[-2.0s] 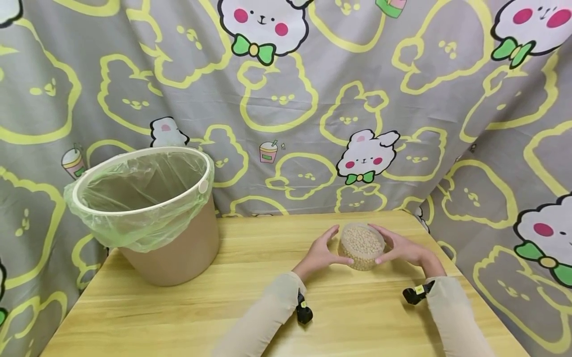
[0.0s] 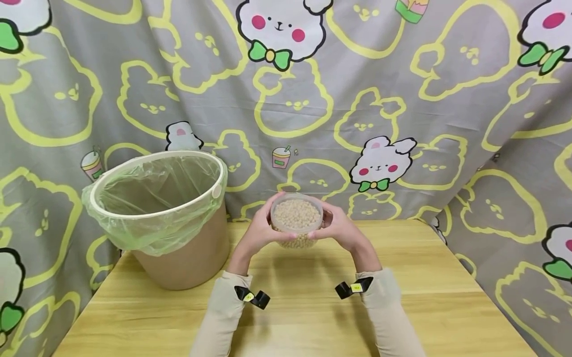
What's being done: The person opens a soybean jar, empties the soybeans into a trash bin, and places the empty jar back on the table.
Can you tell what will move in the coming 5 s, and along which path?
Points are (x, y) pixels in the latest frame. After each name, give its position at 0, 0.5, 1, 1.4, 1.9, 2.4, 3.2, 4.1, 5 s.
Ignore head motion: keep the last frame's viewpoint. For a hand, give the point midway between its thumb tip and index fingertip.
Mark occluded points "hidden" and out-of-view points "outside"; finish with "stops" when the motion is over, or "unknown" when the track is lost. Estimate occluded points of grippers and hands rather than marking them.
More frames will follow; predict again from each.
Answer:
round translucent lid: (297, 213) (293, 213) (291, 219) (292, 218) (294, 215) (295, 208) (288, 217) (292, 214) (286, 199)
left hand: (290, 213) (287, 212) (289, 216) (290, 215) (291, 212) (294, 207) (286, 215) (287, 212) (280, 198)
right hand: (304, 218) (296, 221) (293, 224) (292, 223) (295, 220) (299, 217) (291, 224) (294, 221) (303, 213)

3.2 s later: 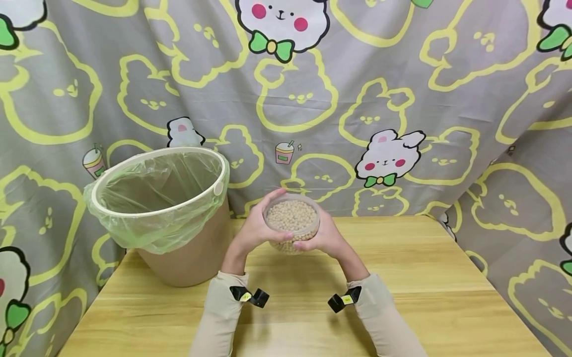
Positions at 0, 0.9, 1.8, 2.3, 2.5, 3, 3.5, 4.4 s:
clear plastic soybean jar: (291, 224) (295, 221) (307, 212) (324, 201) stops
round translucent lid: (291, 215) (295, 212) (290, 196) (270, 199) (276, 210) (280, 233) (281, 243) (282, 244)
left hand: (289, 213) (290, 210) (283, 196) (263, 201) (270, 211) (276, 230) (276, 241) (276, 243)
right hand: (295, 221) (297, 218) (307, 211) (328, 201) (333, 199) (334, 198) (332, 199) (330, 200)

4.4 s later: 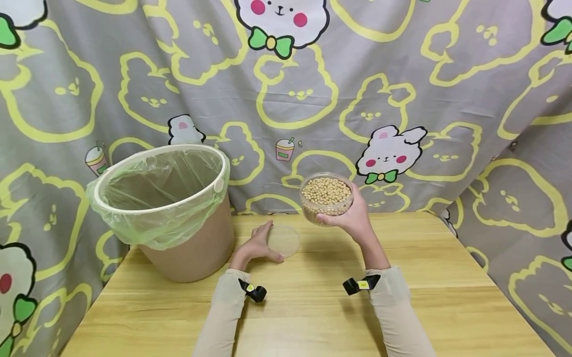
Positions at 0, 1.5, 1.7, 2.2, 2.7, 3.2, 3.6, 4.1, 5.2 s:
clear plastic soybean jar: (326, 199) (317, 184) (307, 174) (273, 151) (254, 149) (243, 147) (240, 145) stops
left hand: (277, 239) (218, 182) stops
right hand: (329, 197) (319, 181) (310, 169) (274, 146) (255, 145) (246, 144) (243, 144) (243, 141) (241, 138)

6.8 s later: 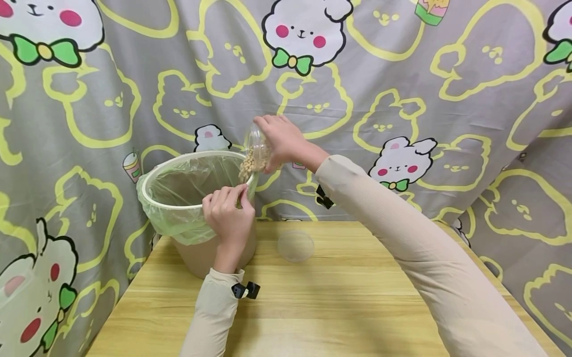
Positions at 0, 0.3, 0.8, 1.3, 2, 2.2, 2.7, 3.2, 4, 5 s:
clear plastic soybean jar: (257, 149) (257, 148) (254, 148) (253, 149) (249, 151) (248, 151) (246, 153) (242, 152) (239, 152) (235, 148)
right hand: (259, 146) (257, 146) (255, 146) (254, 147) (252, 147) (251, 147) (248, 145) (246, 145) (241, 138) (237, 133)

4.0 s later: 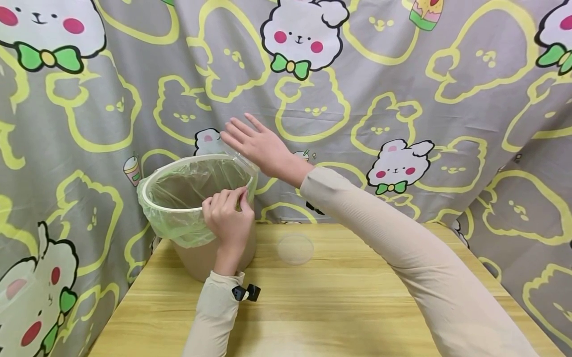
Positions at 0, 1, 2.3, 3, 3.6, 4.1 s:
clear plastic soybean jar: (239, 155) (234, 151) (285, 153) (326, 192) (330, 219) (331, 234)
right hand: (240, 141) (236, 136) (290, 155) (329, 191) (335, 218) (336, 231)

